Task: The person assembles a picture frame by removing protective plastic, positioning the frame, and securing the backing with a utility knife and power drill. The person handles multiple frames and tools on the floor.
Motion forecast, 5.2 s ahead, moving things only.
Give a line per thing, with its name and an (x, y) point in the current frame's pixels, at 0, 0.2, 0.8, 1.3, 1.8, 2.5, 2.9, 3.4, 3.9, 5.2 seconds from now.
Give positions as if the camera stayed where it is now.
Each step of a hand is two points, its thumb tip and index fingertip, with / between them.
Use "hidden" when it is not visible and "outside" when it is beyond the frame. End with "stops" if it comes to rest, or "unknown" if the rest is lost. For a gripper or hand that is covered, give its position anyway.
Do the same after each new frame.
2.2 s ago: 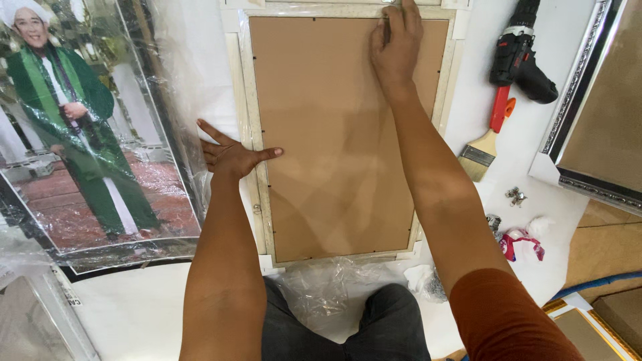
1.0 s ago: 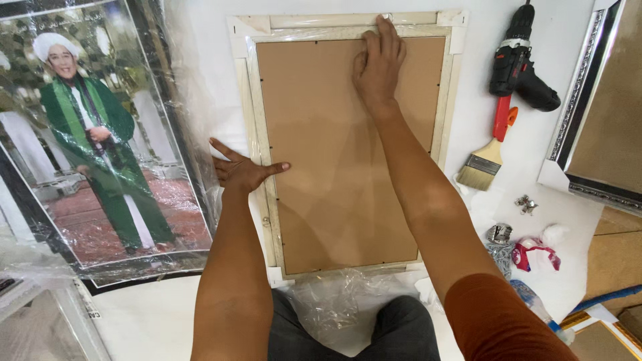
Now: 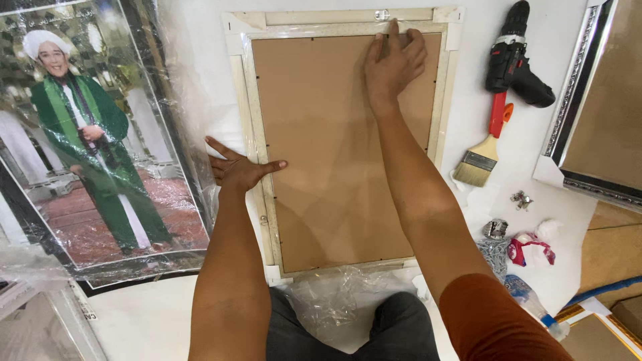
right hand: (379, 38)/(393, 23) (379, 37)/(387, 20) (384, 30)/(384, 27) (388, 22)/(388, 24) (381, 24)/(382, 21) (388, 27)/(383, 20) (385, 26)/(384, 18) (376, 41)/(378, 24) (370, 21)/(384, 19) (372, 17)/(378, 17)

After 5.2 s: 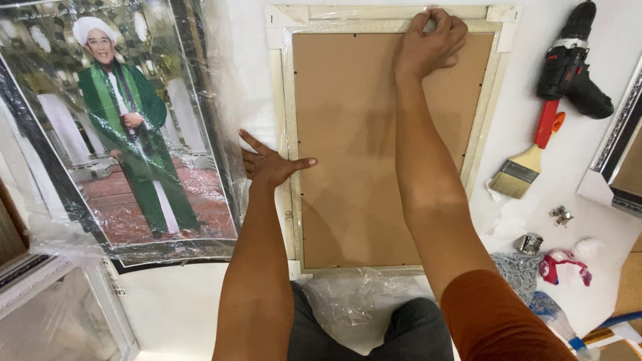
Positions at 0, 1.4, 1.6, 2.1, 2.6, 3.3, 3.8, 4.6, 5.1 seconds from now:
small metal hanger clip: (430, 10) (432, 14) (432, 13) (432, 12) (431, 14) (428, 18) (429, 28) (431, 58) (425, 100)
right hand: (423, 14)/(429, 15) (425, 13)/(435, 14) (424, 14)/(432, 17) (424, 17)/(429, 21) (424, 19)/(432, 22) (425, 20)/(431, 23) (431, 40)/(431, 39) (438, 65)/(437, 52) (430, 110)/(432, 105)

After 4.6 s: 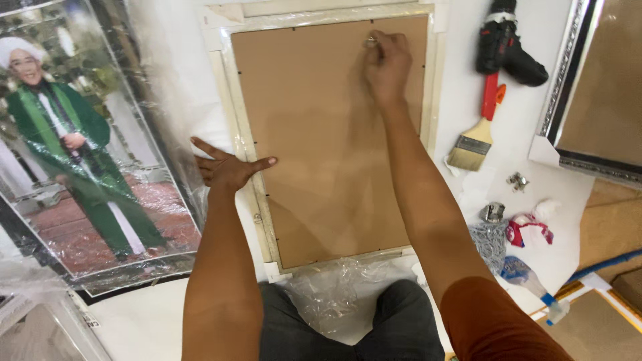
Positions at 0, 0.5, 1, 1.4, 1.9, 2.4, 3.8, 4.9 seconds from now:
small metal hanger clip: (371, 40) (373, 82) hidden hidden hidden hidden hidden hidden
clear plastic wrap: (336, 288) (336, 288) (336, 288) (336, 288) (336, 288) (344, 300) (341, 287) (397, 352)
left hand: (273, 158)/(191, 141) (273, 164)/(194, 146) (268, 167)/(191, 148) (256, 165)/(182, 147) (274, 210)/(219, 202) outside/(333, 333) (310, 276)/(282, 258) outside/(375, 358)
right hand: (378, 46)/(376, 34) (379, 92)/(380, 87) (516, 208)/(514, 207) (493, 248)/(493, 242) (370, 304)/(391, 284) (381, 303)/(384, 285) outside/(407, 360) outside

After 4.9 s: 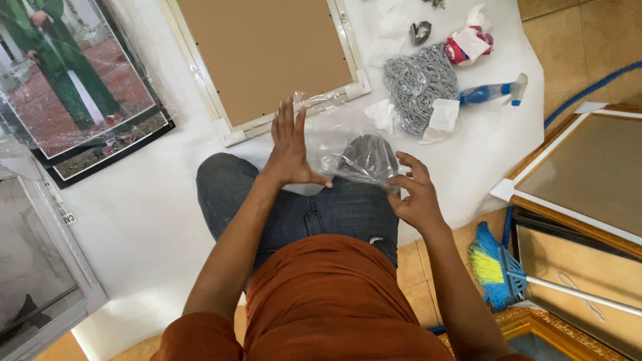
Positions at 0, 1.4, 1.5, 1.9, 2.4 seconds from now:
clear plastic wrap: (346, 148) (314, 152) (311, 152) (301, 155) (307, 147)
left hand: (330, 186)/(298, 110) (314, 170)/(294, 163) (306, 163)/(287, 148) (254, 151)/(227, 139) (218, 83)/(184, 113)
right hand: (392, 193)/(389, 186) (309, 148)/(309, 135) (310, 153)/(314, 140) (337, 125)/(341, 114) (375, 90)/(380, 83)

